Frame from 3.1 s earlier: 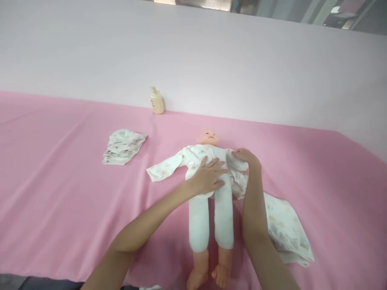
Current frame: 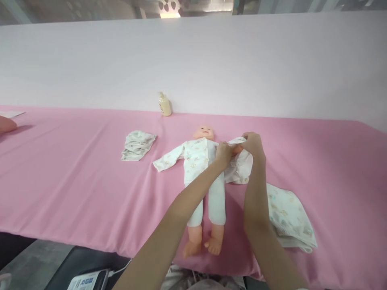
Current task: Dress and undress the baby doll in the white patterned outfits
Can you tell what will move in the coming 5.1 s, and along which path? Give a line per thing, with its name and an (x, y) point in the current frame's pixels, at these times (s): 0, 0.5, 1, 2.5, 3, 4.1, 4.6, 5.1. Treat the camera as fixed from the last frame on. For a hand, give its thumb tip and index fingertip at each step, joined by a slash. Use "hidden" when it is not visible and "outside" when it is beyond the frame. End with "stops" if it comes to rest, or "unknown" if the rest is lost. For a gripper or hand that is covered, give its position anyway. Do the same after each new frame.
white patterned baby shirt: (201, 157) (201, 158) (205, 176) (198, 166) (201, 156) (200, 158) (199, 156) (201, 158)
left hand: (229, 150)/(233, 147) (231, 158)/(231, 158) (205, 174)/(206, 163) (194, 159)/(196, 158) (207, 154)/(203, 143) (199, 147)/(201, 149) (177, 146)/(176, 151) (179, 157)/(179, 152)
right hand: (243, 145)/(240, 143) (236, 159)/(237, 158) (209, 196)/(204, 185) (211, 162)/(215, 161) (205, 136)/(201, 139) (202, 151)/(201, 149) (223, 146)/(222, 148) (229, 162)/(231, 157)

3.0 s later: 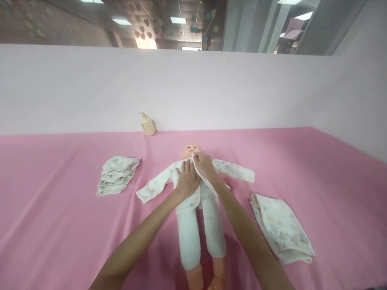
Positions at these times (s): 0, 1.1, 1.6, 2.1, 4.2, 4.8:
white patterned baby shirt: (195, 176) (194, 179) (192, 177) (194, 178) (206, 222) (206, 222)
left hand: (199, 173)/(193, 162) (192, 167)/(193, 169) (168, 169)/(166, 175) (170, 180)/(169, 174) outside outside
right hand: (196, 155)/(192, 158) (194, 171)/(193, 169) (214, 163)/(214, 165) (221, 177)/(223, 172) (284, 265)/(283, 242) (287, 258)/(296, 240)

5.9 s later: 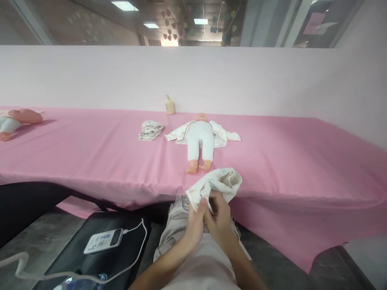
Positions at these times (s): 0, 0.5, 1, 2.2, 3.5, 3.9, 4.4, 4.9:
white patterned baby pants: (215, 185) (220, 141) (227, 158) (210, 164) (205, 162) (207, 160) stops
left hand: (203, 196)/(205, 187) (178, 144)/(175, 140) (201, 99)/(221, 73) (194, 131)/(193, 128) (192, 133)/(197, 135) (191, 133)/(196, 133) (194, 137)/(199, 135) (190, 138)/(195, 134)
right hand: (203, 204)/(203, 200) (261, 131)/(262, 127) (249, 83)/(255, 65) (208, 126)/(207, 124) (193, 132)/(193, 132) (193, 128)/(193, 127) (194, 131)/(194, 130) (192, 133)/(193, 131)

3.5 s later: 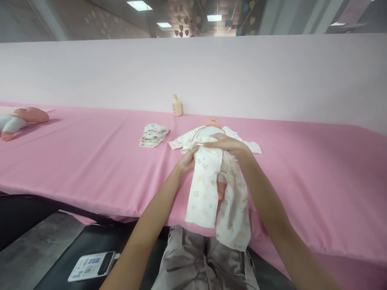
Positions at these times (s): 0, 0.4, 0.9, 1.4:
right hand: (204, 148)/(204, 147) (204, 142)/(204, 138) (205, 146)/(205, 143) (203, 149)/(203, 145)

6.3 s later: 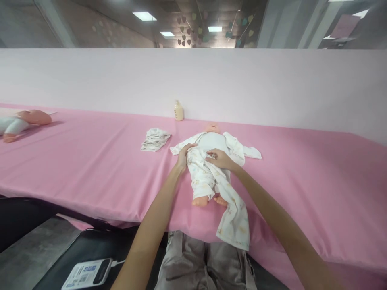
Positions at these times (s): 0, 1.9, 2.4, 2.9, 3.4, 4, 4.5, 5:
white patterned baby pants: (216, 182) (215, 178) (215, 177) (213, 179) (210, 176) (207, 174) stops
right hand: (206, 158)/(207, 155) (211, 154)/(211, 156) (210, 158)/(211, 157) (209, 158)/(208, 155) (210, 159)/(209, 155) (211, 156)/(208, 152) (211, 161)/(208, 156) (212, 163)/(209, 155)

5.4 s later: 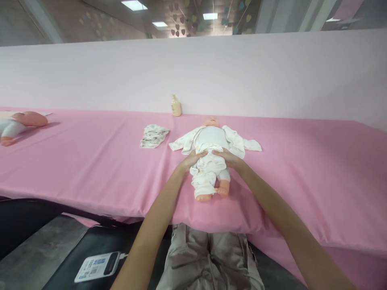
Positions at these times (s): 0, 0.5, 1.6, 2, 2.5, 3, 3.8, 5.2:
left hand: (209, 152)/(209, 149) (209, 163)/(210, 149) (209, 162)/(209, 150) (208, 157)/(208, 157) (207, 161)/(209, 153) (206, 154)/(207, 150) (205, 168)/(210, 164) (207, 162)/(203, 150)
right hand: (211, 153)/(208, 150) (211, 152)/(207, 150) (212, 150)/(208, 149) (212, 157)/(206, 151) (218, 165)/(212, 153) (232, 175)/(219, 164) (219, 154)/(221, 142) (221, 163)/(214, 158)

